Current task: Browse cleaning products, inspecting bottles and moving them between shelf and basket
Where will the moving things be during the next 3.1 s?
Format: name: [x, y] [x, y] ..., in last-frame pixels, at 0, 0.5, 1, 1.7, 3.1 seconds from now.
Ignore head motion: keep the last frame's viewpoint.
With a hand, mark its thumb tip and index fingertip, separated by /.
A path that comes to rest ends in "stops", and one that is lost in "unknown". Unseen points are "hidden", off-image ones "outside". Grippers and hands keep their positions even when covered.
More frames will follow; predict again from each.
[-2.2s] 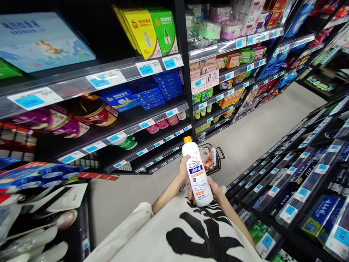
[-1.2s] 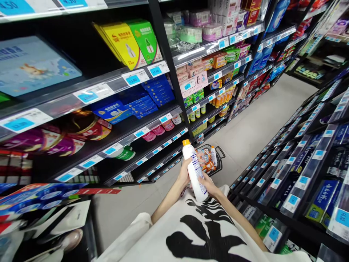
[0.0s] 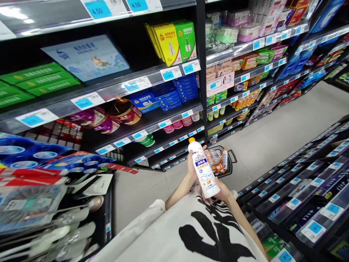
left hand: [195, 150]/[205, 146] [192, 147]/[209, 148] [192, 148]/[208, 148] [198, 147]/[208, 152] [210, 164]/[204, 155]
right hand: [215, 178]/[200, 183] [210, 186]/[198, 181] [211, 185]/[199, 183] [201, 182]/[206, 168] [208, 179]/[211, 168]

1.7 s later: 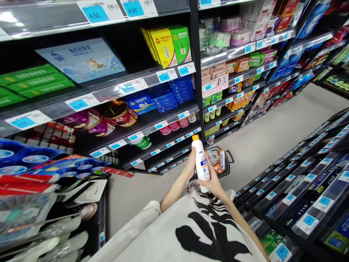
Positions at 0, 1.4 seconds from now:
left hand: [195, 146]/[205, 152] [207, 163]/[201, 155]
right hand: [199, 181]/[203, 167] [206, 179]/[209, 167]

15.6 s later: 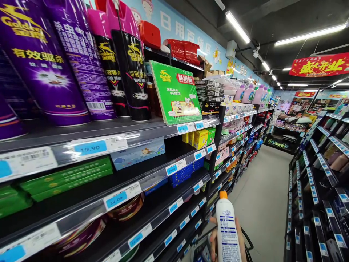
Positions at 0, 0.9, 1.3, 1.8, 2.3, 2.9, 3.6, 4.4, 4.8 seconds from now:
white cleaner bottle with orange cap: [227, 231] [222, 251] [211, 258] [208, 252] outside [205, 203] hidden hidden [201, 190]
right hand: [235, 216]/[212, 222] [224, 223]/[219, 226] [218, 227]/[212, 229] [205, 238]/[209, 233] outside/[204, 248] [201, 206]/[206, 198] [198, 188]/[201, 184] unknown

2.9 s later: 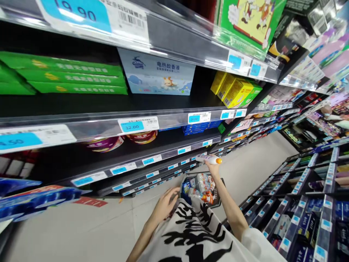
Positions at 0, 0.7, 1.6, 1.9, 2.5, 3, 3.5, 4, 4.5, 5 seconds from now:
white cleaner bottle with orange cap: [208, 159] hidden hidden [206, 146] stops
spray bottle with orange trigger: hidden hidden hidden hidden hidden [203, 195] [203, 195] [201, 196] [201, 203] [209, 207]
right hand: [205, 160]/[210, 155] [205, 144]/[207, 142] unknown

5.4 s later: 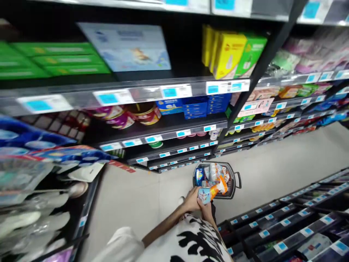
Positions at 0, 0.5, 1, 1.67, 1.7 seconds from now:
spray bottle with orange trigger: [210, 191] [177, 199] [167, 203] stops
left hand: [201, 207]/[204, 188] [164, 231]/[168, 201] [163, 243]/[158, 199] [160, 240]/[158, 199] [159, 240]/[158, 199]
right hand: [198, 198]/[198, 195] [177, 203]/[180, 194] [176, 204]/[173, 211] [176, 205]/[171, 208] [176, 205]/[171, 207]

